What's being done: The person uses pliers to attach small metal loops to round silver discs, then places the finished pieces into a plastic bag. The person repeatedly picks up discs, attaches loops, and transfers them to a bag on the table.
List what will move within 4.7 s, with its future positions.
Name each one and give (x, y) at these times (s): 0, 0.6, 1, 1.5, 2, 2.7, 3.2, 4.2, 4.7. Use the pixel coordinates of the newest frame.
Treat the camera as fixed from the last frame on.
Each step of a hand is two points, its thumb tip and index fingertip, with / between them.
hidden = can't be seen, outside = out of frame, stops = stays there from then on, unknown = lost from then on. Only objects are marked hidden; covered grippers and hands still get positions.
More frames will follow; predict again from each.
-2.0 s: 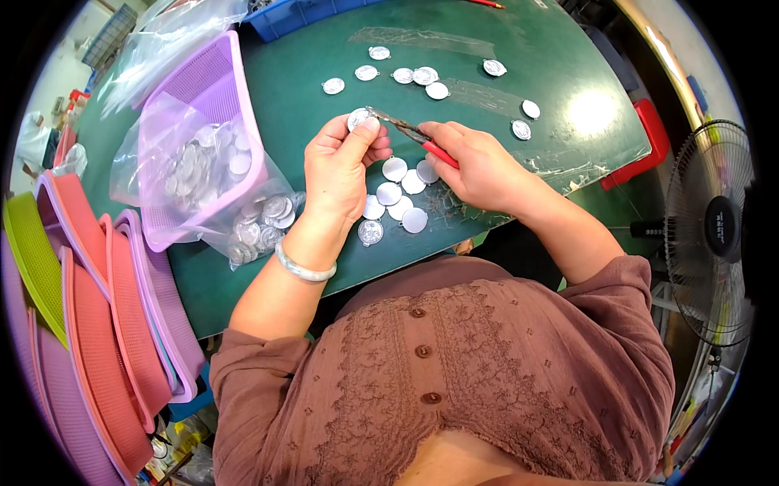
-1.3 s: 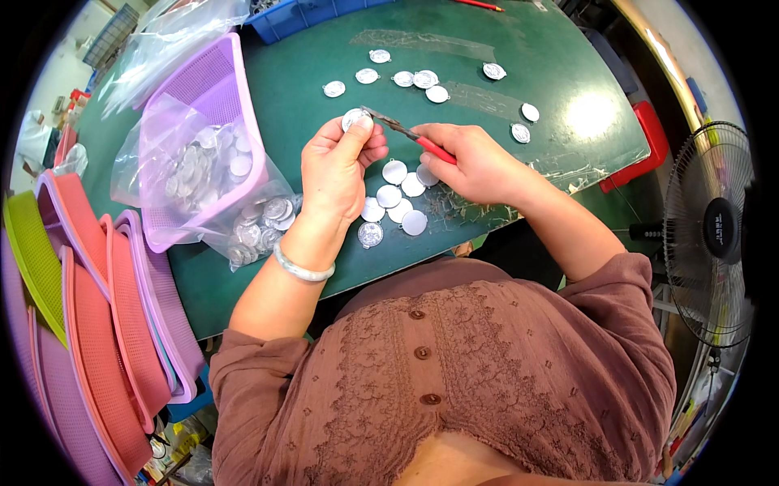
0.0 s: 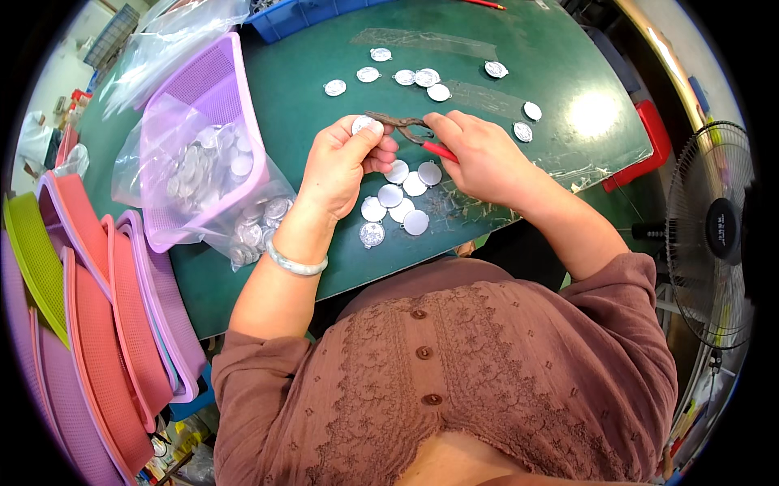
red-handled pliers: (420, 134) (428, 134) (433, 134) (430, 134) (430, 136) (427, 133) (432, 136) stops
right hand: (445, 157)/(435, 124) (449, 155)/(434, 128) (452, 158)/(434, 135) (451, 155)/(434, 130) (446, 157)/(436, 135) (451, 157)/(439, 120) (452, 159)/(440, 130) (454, 163)/(440, 145) (456, 160)/(443, 143)

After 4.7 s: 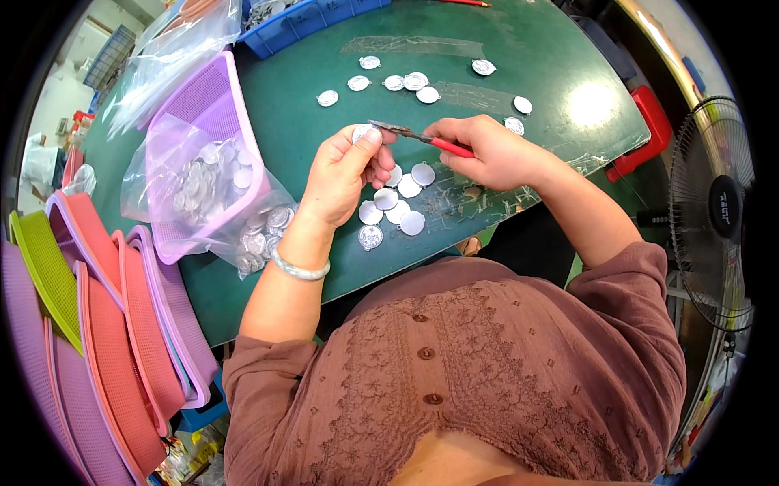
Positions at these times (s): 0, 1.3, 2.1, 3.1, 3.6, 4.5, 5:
red-handled pliers: (427, 139) (436, 147) (394, 143) hidden hidden hidden (443, 130)
left hand: (376, 133)/(392, 140) (383, 139)/(402, 151) (355, 161)/(356, 160) (351, 134)/(354, 146) (353, 128)/(355, 137) (333, 133)/(334, 134) (355, 141)/(364, 131)
right hand: (448, 159)/(434, 144) (456, 168)/(440, 155) (415, 170)/(403, 163) (411, 151)/(409, 142) (412, 149)/(413, 141) (417, 161)/(407, 147) (445, 155)/(434, 118)

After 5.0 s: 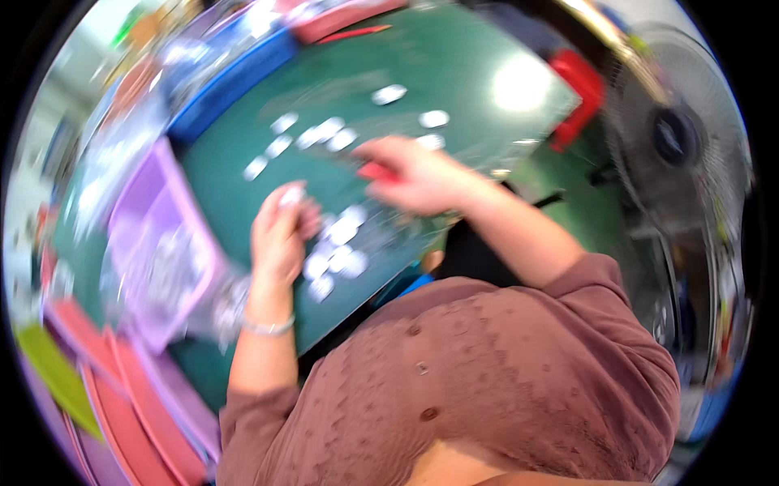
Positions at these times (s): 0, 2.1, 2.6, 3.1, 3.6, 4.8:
red-handled pliers: (368, 168) (346, 179) (349, 181) (346, 177) (347, 181) (463, 76)
round silver disc: (291, 197) (306, 197) (308, 199) (303, 195) (306, 199) (304, 188)
left hand: (293, 199)/(299, 187) (311, 194)/(321, 192) (314, 196)/(323, 194) (308, 192)/(318, 189) (312, 195)/(322, 195) (281, 184)/(313, 173)
right hand: (375, 190)/(357, 158) (375, 192)/(363, 181) (375, 195)/(368, 188) (375, 190)/(359, 177) (375, 191)/(365, 180) (456, 87)/(472, 62)

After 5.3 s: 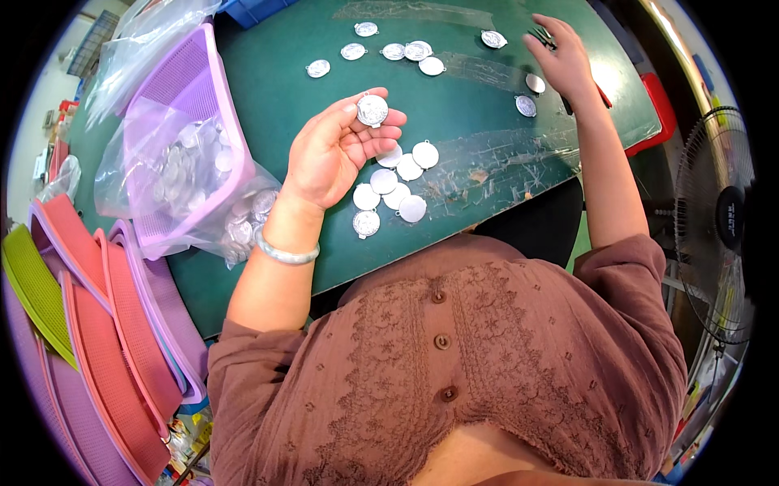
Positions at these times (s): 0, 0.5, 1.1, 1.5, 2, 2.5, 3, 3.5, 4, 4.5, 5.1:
round silver disc: (371, 109) (360, 105) (365, 105) (355, 106) (361, 104) (355, 109) (363, 116) (361, 119) (353, 125) hidden hidden
round silver disc: (415, 51) (415, 51) (415, 51) (415, 51) (415, 51) (414, 50) (415, 50) (394, 58) (361, 90) (361, 99) (360, 104)
left hand: (348, 104)/(384, 94) (351, 103)/(370, 87) (351, 101)/(374, 88) (365, 113)/(359, 85) (351, 119)/(360, 84) (348, 102)/(355, 90) (365, 112)/(367, 97) (358, 112)/(364, 99) (350, 104)/(357, 102) (357, 105)/(353, 99) (356, 102)/(357, 102)
right hand: (526, 35)/(536, 13) (372, 84)/(351, 64) (379, 96)/(354, 63) (384, 87)/(360, 55) (429, 51)/(408, 31) (437, 49)/(415, 31) (420, 58)/(411, 29) (399, 70)/(382, 27) (378, 101)/(353, 55) (375, 109)/(367, 89) (389, 106)/(379, 76)

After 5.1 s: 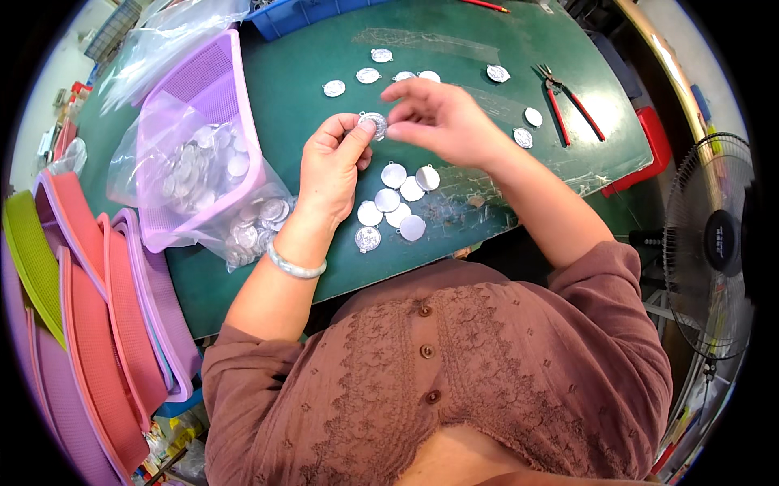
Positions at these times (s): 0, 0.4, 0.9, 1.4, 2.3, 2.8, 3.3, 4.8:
red-handled pliers: (564, 98) (557, 95) (566, 89) (449, 144) (441, 149) (438, 149) (435, 150) (567, 103)
left hand: (367, 124)/(368, 125) (365, 128)/(371, 131) (379, 131)/(389, 132) (378, 130)/(388, 130) (378, 130)/(389, 135) (379, 131)/(388, 137) (377, 130)/(384, 134) (347, 123)/(378, 121)
right hand: (397, 131)/(390, 102) (545, 111)/(569, 89) (570, 101)/(576, 84) (466, 174)/(455, 140) (459, 177)/(446, 150) (458, 178)/(445, 151) (452, 175)/(444, 151) (476, 92)/(469, 64)

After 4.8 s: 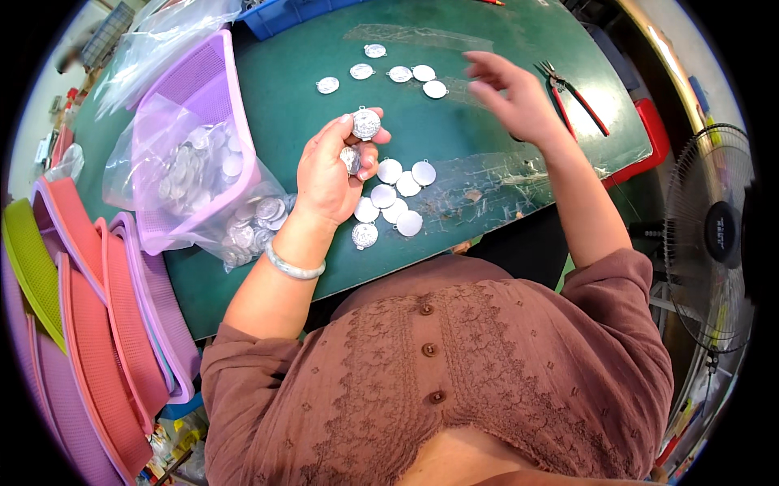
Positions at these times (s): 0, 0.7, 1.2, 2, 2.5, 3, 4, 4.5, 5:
round silver disc: (349, 159) (343, 148) (361, 161) (364, 167) (367, 174) (362, 173) (363, 171) (363, 169) hidden
round silver disc: (365, 124) (367, 124) (372, 131) (376, 133) (371, 162) (363, 162) stops
round silver disc: (435, 89) hidden hidden (434, 90) (397, 125) (383, 125) (421, 111) (452, 103) hidden
round silver disc: (424, 73) (424, 73) (424, 73) (424, 73) (424, 73) (424, 73) (424, 73) (424, 74) (379, 103)
left hand: (345, 118)/(377, 115) (382, 134)/(368, 107) (367, 124)/(373, 116) (375, 129)/(380, 122) (378, 126)/(385, 134) (372, 128)/(380, 130) (382, 134)/(384, 125) (375, 130)/(384, 127) (369, 123)/(377, 121)
right hand: (475, 86)/(468, 58) (391, 122)/(369, 91) (387, 125)/(368, 99) (439, 91)/(430, 57) (406, 117)/(385, 84) (406, 118)/(384, 97) (430, 102)/(416, 95) (427, 77)/(419, 48) (393, 93)/(376, 71)

